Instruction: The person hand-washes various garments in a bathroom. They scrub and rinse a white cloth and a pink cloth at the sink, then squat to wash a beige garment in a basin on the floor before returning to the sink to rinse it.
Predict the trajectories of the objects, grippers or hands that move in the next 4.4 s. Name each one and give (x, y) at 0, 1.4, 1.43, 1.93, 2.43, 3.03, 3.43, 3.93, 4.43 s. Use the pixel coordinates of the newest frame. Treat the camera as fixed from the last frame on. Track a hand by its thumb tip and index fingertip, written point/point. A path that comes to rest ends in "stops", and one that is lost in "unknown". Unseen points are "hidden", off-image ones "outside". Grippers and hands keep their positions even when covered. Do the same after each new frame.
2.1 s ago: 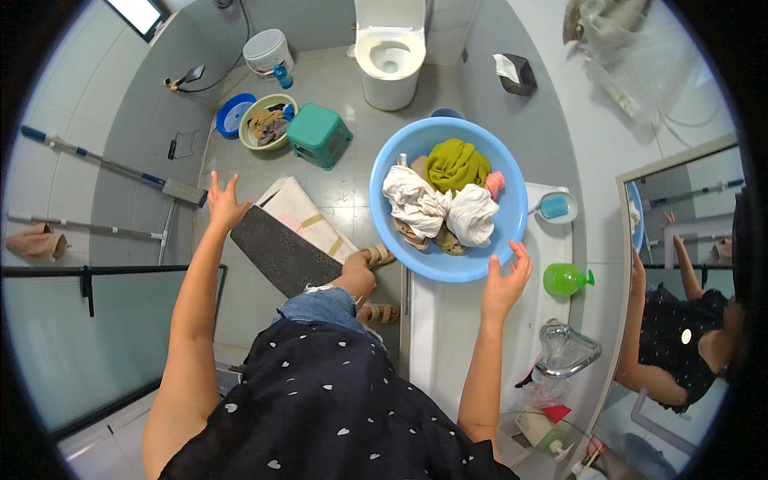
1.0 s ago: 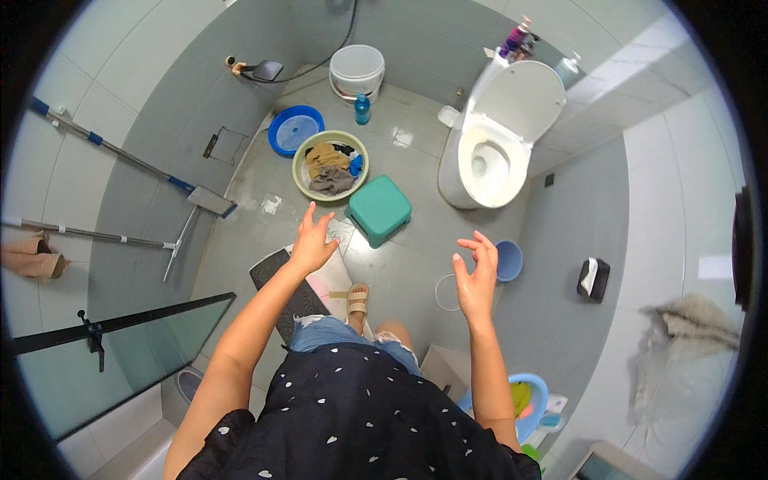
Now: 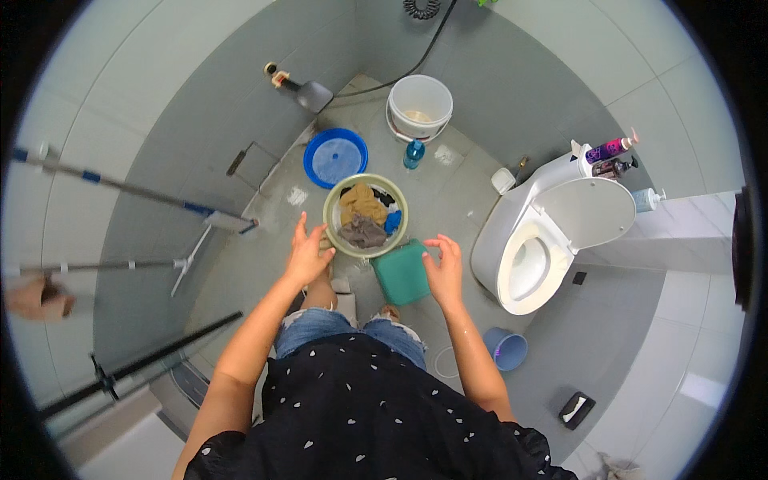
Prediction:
beige garment: (362, 204) (362, 204) (362, 204) (362, 204) (362, 204) (366, 209) (360, 212) (364, 205) (362, 222)
left hand: (331, 253)/(324, 225) (330, 206)/(336, 189) (330, 206)/(337, 189) (325, 209)/(333, 194) (335, 216)/(339, 202) (357, 213)/(374, 201) (343, 212)/(351, 211) (352, 202)/(366, 189) (358, 218)/(369, 209)
right hand: (428, 255)/(430, 244) (393, 220)/(398, 214) (393, 219)/(398, 213) (377, 225)/(387, 222) (373, 223)/(383, 220) (372, 219)/(388, 211) (364, 230)/(373, 225) (363, 222)/(375, 217) (371, 219)/(375, 220)

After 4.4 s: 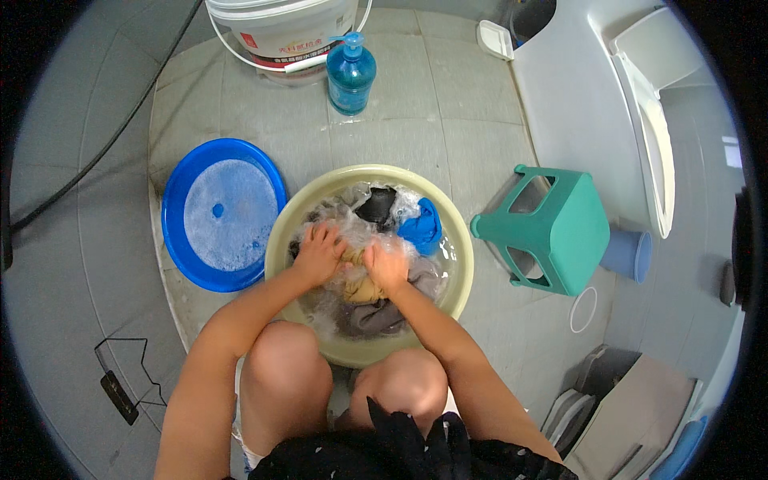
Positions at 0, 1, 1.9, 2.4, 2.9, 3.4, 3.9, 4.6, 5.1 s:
beige garment: (359, 270) (413, 248) (357, 249) (355, 257) (387, 261) (339, 261) (358, 269) (364, 266) (401, 270)
left hand: (346, 267)/(347, 236) (430, 239)/(436, 200) (329, 267)/(326, 236) (334, 240)/(347, 222) (374, 252)/(402, 224) (229, 211)/(254, 163) (344, 316)/(313, 188) (322, 232)/(333, 194) (333, 195)/(382, 207)
right hand: (366, 251)/(372, 243) (429, 236)/(416, 224) (346, 273)/(345, 238) (367, 295)/(404, 235) (368, 273)/(390, 234) (476, 277)/(496, 207) (450, 275)/(467, 156) (438, 269)/(396, 227) (475, 254)/(452, 215)

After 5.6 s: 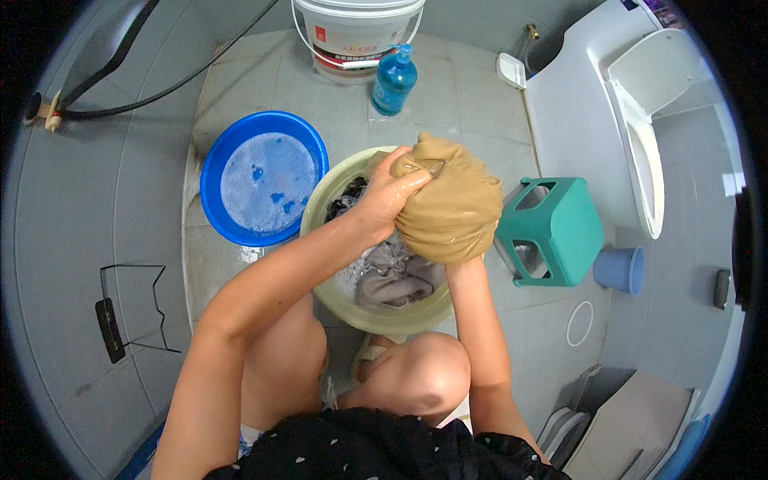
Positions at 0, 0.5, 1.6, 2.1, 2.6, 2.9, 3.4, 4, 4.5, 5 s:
beige garment: (448, 200) (426, 210) (270, 191) (267, 184) (264, 186) (270, 184) (269, 174) (258, 174) (265, 174) (242, 179)
left hand: (428, 171)/(425, 153) (403, 162)/(413, 176) (268, 214)/(254, 178) (212, 178)/(217, 176) (261, 199)/(233, 176) (282, 228)/(263, 188) (255, 194)/(253, 185) (240, 196)/(238, 194) (278, 201)/(254, 183) (214, 202)/(216, 184)
right hand: (487, 188)/(457, 161) (469, 183)/(439, 172) (321, 175)/(316, 151) (324, 146)/(314, 136) (276, 181)/(273, 155) (278, 219)/(266, 182) (289, 196)/(281, 155) (279, 135)/(281, 118) (297, 197)/(271, 167) (269, 188)/(264, 141)

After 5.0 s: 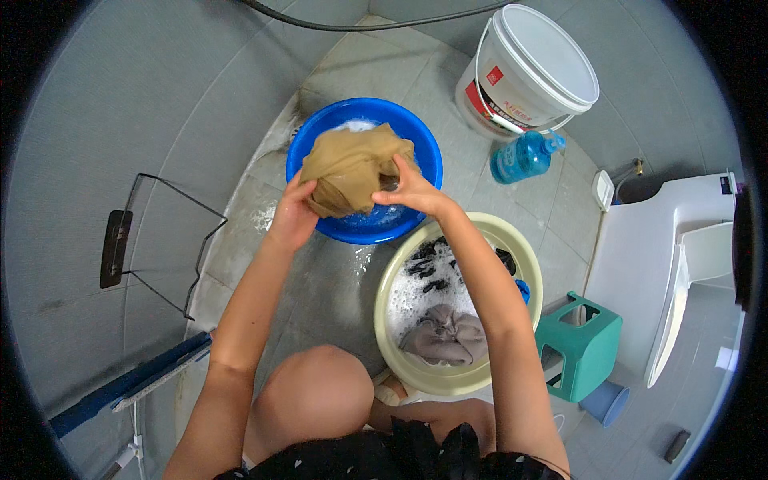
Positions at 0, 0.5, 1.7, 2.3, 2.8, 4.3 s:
beige garment: (354, 169) (417, 96) (362, 174) (360, 172) (364, 183) (375, 187)
left hand: (314, 177)/(322, 158) (409, 67)/(394, 39) (334, 149)/(329, 127) (370, 181)/(373, 164) (338, 189)/(343, 169) (344, 165)/(345, 155)
right hand: (377, 195)/(390, 143) (483, 75)/(451, 56) (400, 179)/(415, 162) (369, 214)/(380, 165) (378, 242)/(395, 173) (427, 262)/(424, 247)

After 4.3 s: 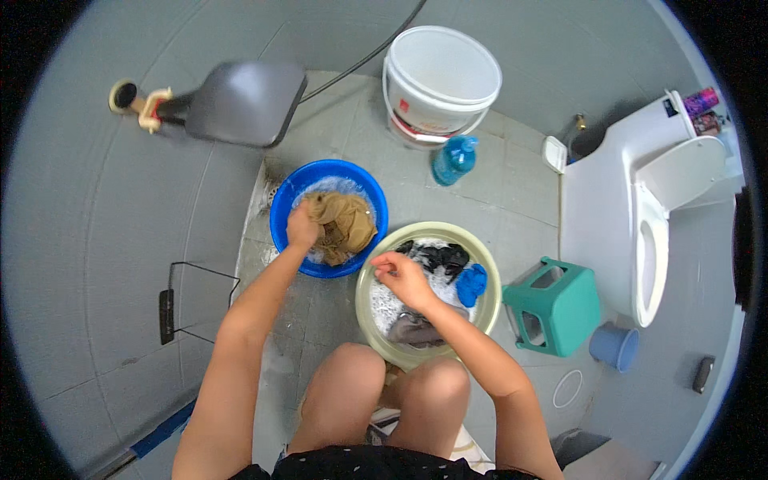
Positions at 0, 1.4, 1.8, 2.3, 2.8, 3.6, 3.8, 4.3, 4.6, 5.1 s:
beige garment: (341, 224) (456, 95) (486, 124) (507, 166) (438, 100) (479, 151) (477, 115) (466, 131) (465, 93) (472, 121)
left hand: (313, 215)/(312, 207) (479, 211)/(504, 161) (380, 148)/(468, 192) (482, 102)/(496, 128) (442, 130)/(423, 117) (484, 147)/(442, 129) (519, 105)/(455, 122) (332, 44)/(409, 81) (430, 35)/(429, 58) (436, 86)/(440, 74)
right hand: (379, 274)/(375, 264) (483, 132)/(426, 136) (607, 117)/(501, 80) (627, 252)/(563, 299) (521, 172)/(509, 144) (516, 93)/(463, 152) (505, 110)/(468, 148) (545, 142)/(488, 168) (513, 50)/(473, 107) (403, 116)/(446, 137)

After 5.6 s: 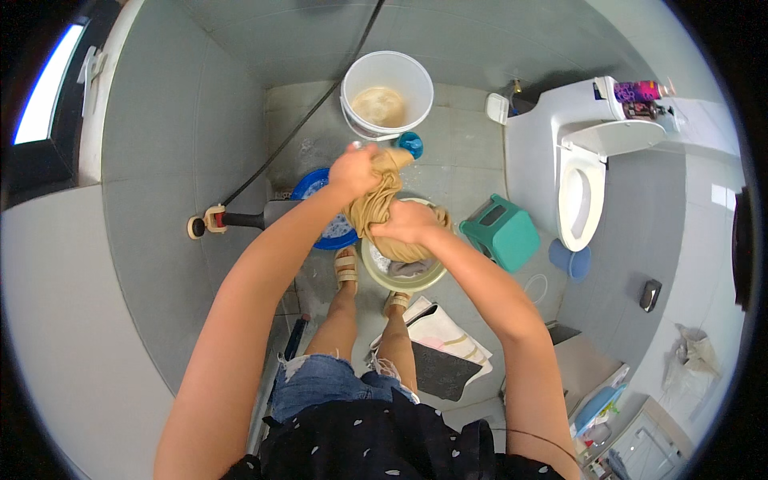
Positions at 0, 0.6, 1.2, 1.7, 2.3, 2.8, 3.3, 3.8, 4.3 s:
beige garment: (386, 206) (463, 253) (553, 395) (579, 445) (571, 453) (572, 425) (564, 411) (558, 394) (582, 419)
left hand: (379, 174)/(376, 149) (402, 245)/(439, 255) (562, 372)/(564, 373) (595, 435)/(595, 427) (588, 440)/(590, 431) (595, 409)/(595, 400) (563, 409)/(577, 399) (557, 391)/(564, 383) (581, 435)/(582, 430)
right hand: (374, 232)/(388, 214) (475, 297)/(482, 272) (527, 429)/(541, 413) (566, 454)/(567, 448) (564, 465)/(560, 462) (555, 431)/(553, 427) unknown

